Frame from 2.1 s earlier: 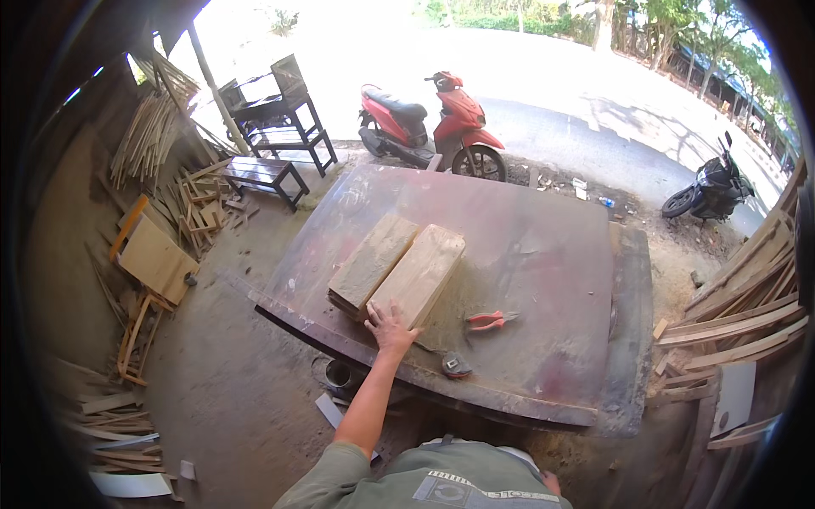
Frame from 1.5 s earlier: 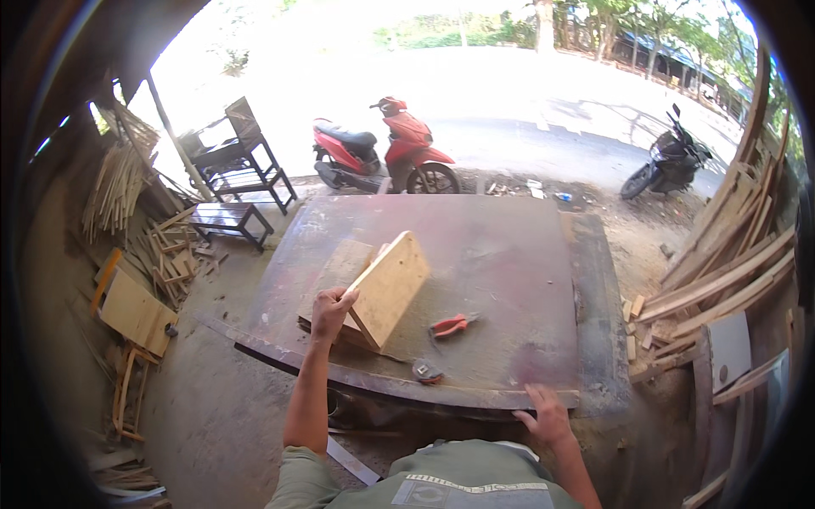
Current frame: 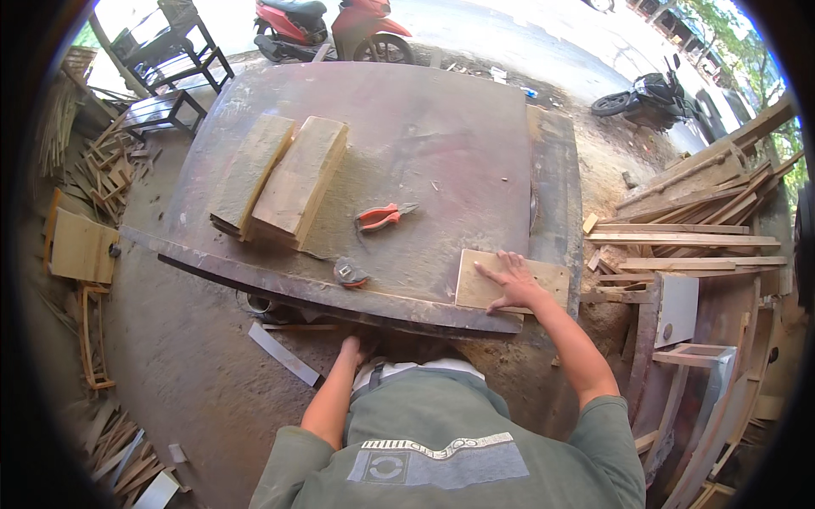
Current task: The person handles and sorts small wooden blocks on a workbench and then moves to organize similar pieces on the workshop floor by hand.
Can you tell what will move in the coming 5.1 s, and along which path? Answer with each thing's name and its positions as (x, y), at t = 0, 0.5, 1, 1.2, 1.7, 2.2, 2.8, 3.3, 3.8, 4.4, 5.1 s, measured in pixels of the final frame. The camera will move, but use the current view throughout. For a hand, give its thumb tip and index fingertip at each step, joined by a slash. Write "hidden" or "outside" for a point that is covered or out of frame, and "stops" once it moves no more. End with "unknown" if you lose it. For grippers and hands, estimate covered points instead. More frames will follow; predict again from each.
pale wooden board: (512, 282) (510, 283) (513, 287) (509, 285) (512, 277) (505, 274) (487, 269) (497, 276) (501, 270) (541, 316) hidden
sliding saw tabletop with fence: (373, 191) (373, 191) (373, 191) (363, 181) (366, 173) (371, 171) (345, 164) (340, 163) (345, 169) (352, 176) (352, 176)
left hand: (359, 324)/(370, 325) (408, 323)/(397, 303) (355, 332)/(352, 329) (333, 317)/(311, 281) (336, 307)/(313, 273) (334, 302)/(312, 270) (330, 293)/(309, 264) (344, 286)/(320, 260) (340, 293)/(322, 273) (324, 234)/(287, 204) (319, 223)/(282, 192)
right hand: (489, 314)/(478, 265) (438, 330)/(468, 287) (443, 331)/(470, 290) (441, 330)/(467, 290) (442, 320)/(467, 283) (439, 316)/(466, 278) (432, 307)/(455, 268) (448, 304)/(473, 271) (455, 266)/(472, 242) (568, 336)/(579, 331) (524, 393)/(528, 397)

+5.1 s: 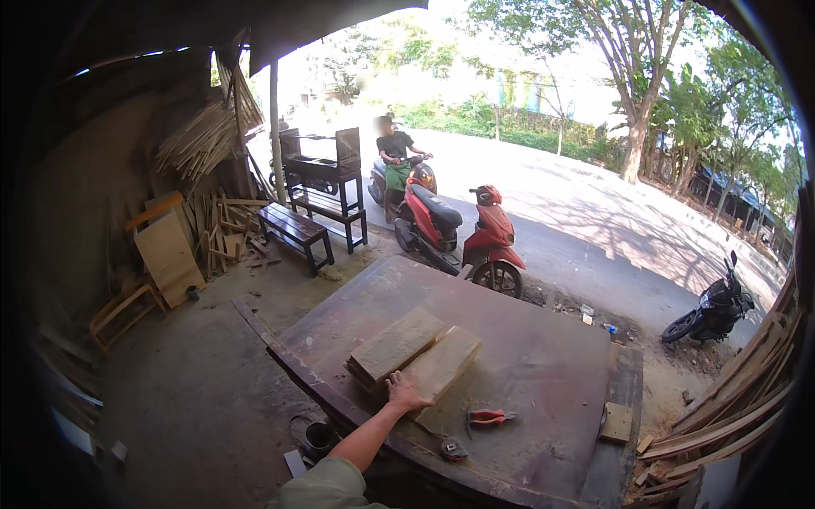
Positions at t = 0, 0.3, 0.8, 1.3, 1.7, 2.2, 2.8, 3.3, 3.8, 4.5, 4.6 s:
pale wooden board: (439, 364) (440, 350) (482, 357) (535, 411) (575, 464) (556, 480) (564, 477) (574, 481) (573, 480) (579, 478) (579, 476)
left hand: (435, 405)/(412, 371) (414, 355)/(432, 372) (422, 393)/(457, 389) (480, 441)/(504, 443) (503, 437)/(501, 450) (521, 462)/(514, 465) (530, 464)/(526, 460) (538, 474)/(544, 453) (531, 470)/(538, 450) (425, 468)/(416, 436) (410, 455)/(406, 431)
right hand: outside outside (583, 470)/(589, 463) (556, 423)/(551, 416) (576, 472)/(583, 468) (557, 504)/(596, 485) (582, 491)/(608, 478) (595, 495)/(616, 483) (585, 495)/(612, 482) (516, 507)/(552, 477) (509, 489)/(541, 458)

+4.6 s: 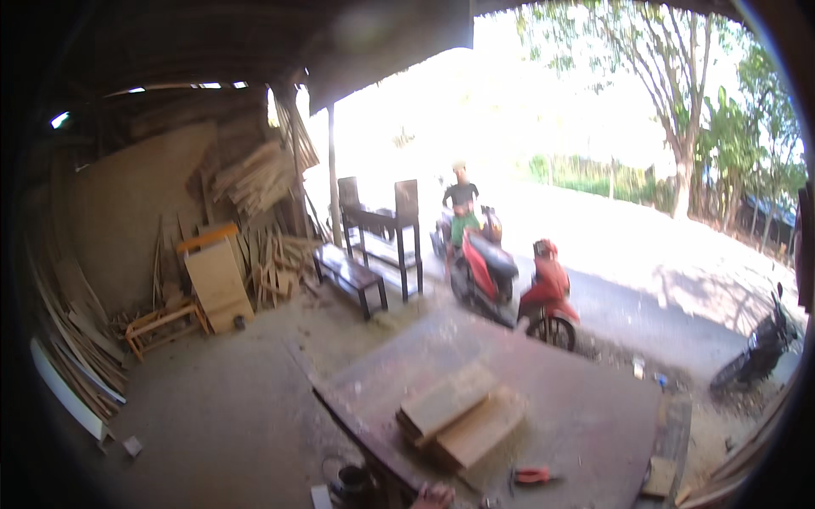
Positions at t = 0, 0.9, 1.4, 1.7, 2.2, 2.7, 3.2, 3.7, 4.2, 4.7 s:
pale wooden board: outside outside (627, 507) (625, 498) (621, 498) outside (619, 499) stops
sliding saw tabletop with fence: (503, 426) (525, 422) (533, 412) (536, 408) (554, 411) (535, 411) (525, 414) stops
left hand: (451, 508)/(451, 486) (481, 508)/(479, 481) (487, 497)/(485, 468) (494, 489)/(492, 459) (490, 488)/(490, 460) (492, 495)/(487, 464) (494, 497)/(486, 470) stops
right hand: outside outside outside/(604, 507) outside/(607, 500) outside/(608, 497) outside/(600, 508) (599, 492)/(609, 486) (603, 490)/(613, 485) stops

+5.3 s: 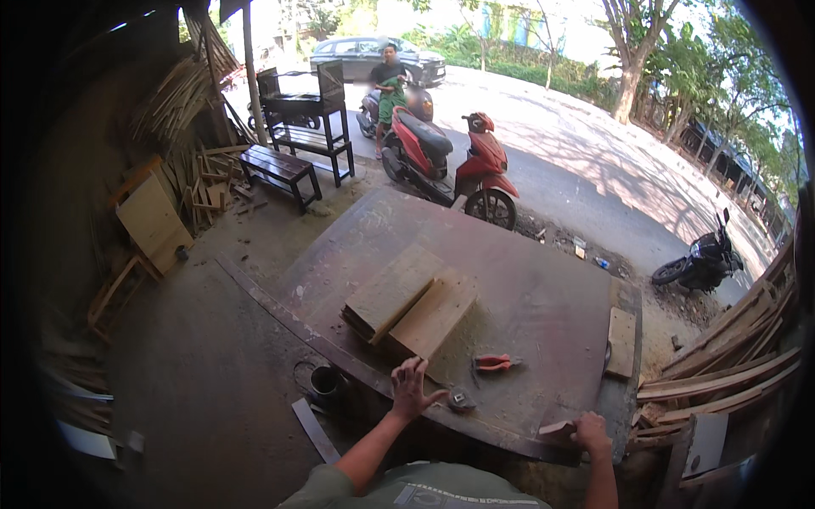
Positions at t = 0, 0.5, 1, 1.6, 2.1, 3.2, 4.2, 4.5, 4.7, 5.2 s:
pale wooden board: (563, 428) (576, 503) hidden hidden hidden hidden hidden hidden hidden hidden
yellowish wooden board: (433, 314) (440, 309) (456, 319) (555, 434) (586, 423) (592, 411) (587, 436) (581, 432) stops
left hand: (448, 394)/(426, 361) (442, 356)/(411, 319) (436, 342)/(433, 337) (522, 418)/(513, 440) (560, 394)/(551, 393) (553, 410)/(548, 415) (542, 422)/(560, 401) (542, 418)/(552, 402) (543, 418)/(549, 401) (493, 417)/(494, 384)
right hand: (572, 436)/(575, 428) outside outside (588, 439)/(595, 429) (612, 433)/(617, 433) (614, 435)/(611, 436) (610, 450)/(620, 451) (604, 444)/(614, 445) (602, 444)/(613, 445) (531, 457)/(569, 431)

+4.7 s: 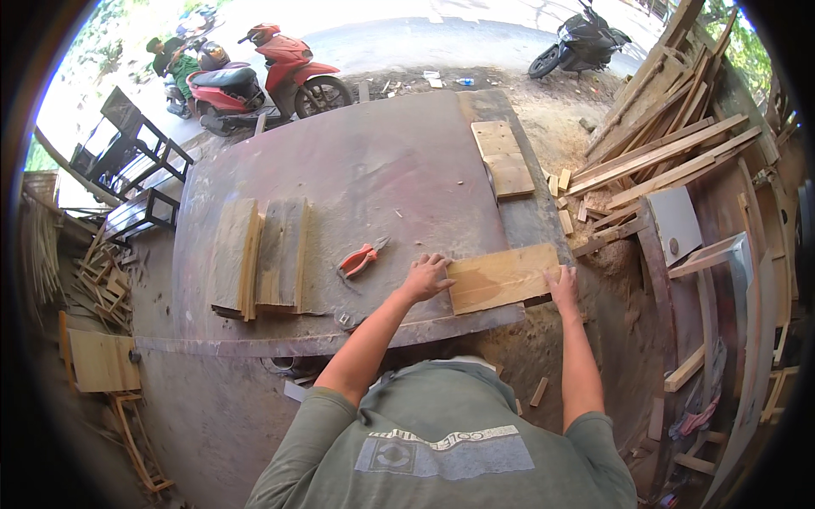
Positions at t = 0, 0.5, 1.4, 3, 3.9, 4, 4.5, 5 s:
yellowish wooden board: (504, 277) (502, 278) (495, 270) (480, 269) (499, 381) (503, 387) (536, 448) hidden
gray-stained wooden board: (281, 252) (281, 252) (281, 252) (281, 252) (281, 252) (281, 252) (298, 331) (275, 371)
sliding saw tabletop with fence: (341, 223) (341, 223) (319, 235) (337, 207) (330, 306) (336, 299) stops
left hand: (453, 284)/(451, 262) (392, 319)/(369, 287) (348, 348)/(318, 327) (343, 337)/(313, 315) (353, 433)/(327, 419) (340, 423)/(309, 408) (327, 393)/(279, 372) (263, 433)/(288, 407)
right hand: (544, 273)/(560, 268) (468, 330)/(489, 285) (456, 329)/(465, 284) (446, 321)/(462, 273) (479, 383)/(487, 357) (489, 385)/(496, 360) (538, 451)/(552, 441) (527, 476)/(535, 478)

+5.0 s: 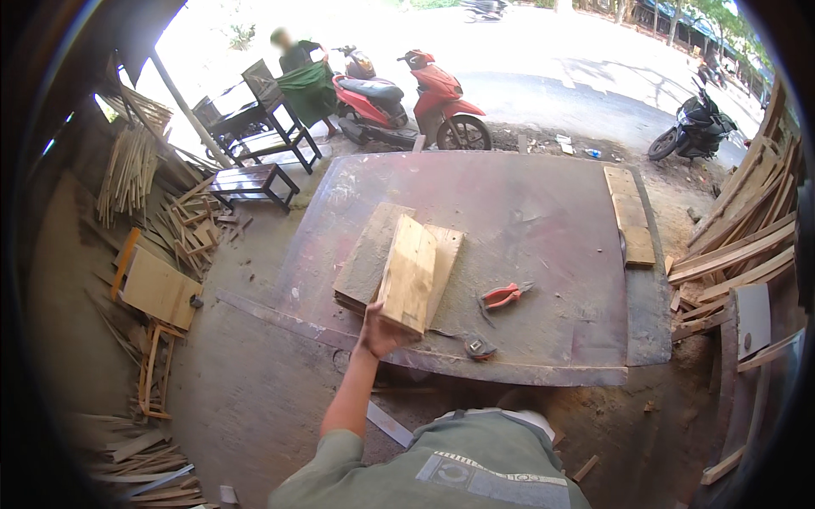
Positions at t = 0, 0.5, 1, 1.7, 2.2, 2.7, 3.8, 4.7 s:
gray-stained wooden board: (409, 275) (459, 318) (521, 313) (623, 345) (618, 348) (617, 347) (617, 332) (616, 325)
sliding saw tabletop with fence: (467, 261) (467, 261) (467, 261) (467, 261) (467, 261) (480, 264) (480, 254) (477, 245)
left hand: (382, 303)/(414, 299) (394, 379)/(458, 361) (455, 364)/(474, 338) (524, 367)/(525, 351) (445, 377)/(438, 363) (446, 375)/(425, 349) (456, 369)/(432, 340) (458, 364)/(433, 336)
right hand: (576, 498)/(582, 503) (537, 360)/(542, 354) (540, 317)/(537, 303) (616, 336)/(615, 323) (600, 344)/(609, 320) (588, 344)/(602, 317) (560, 380)/(585, 335) (560, 373)/(584, 328)

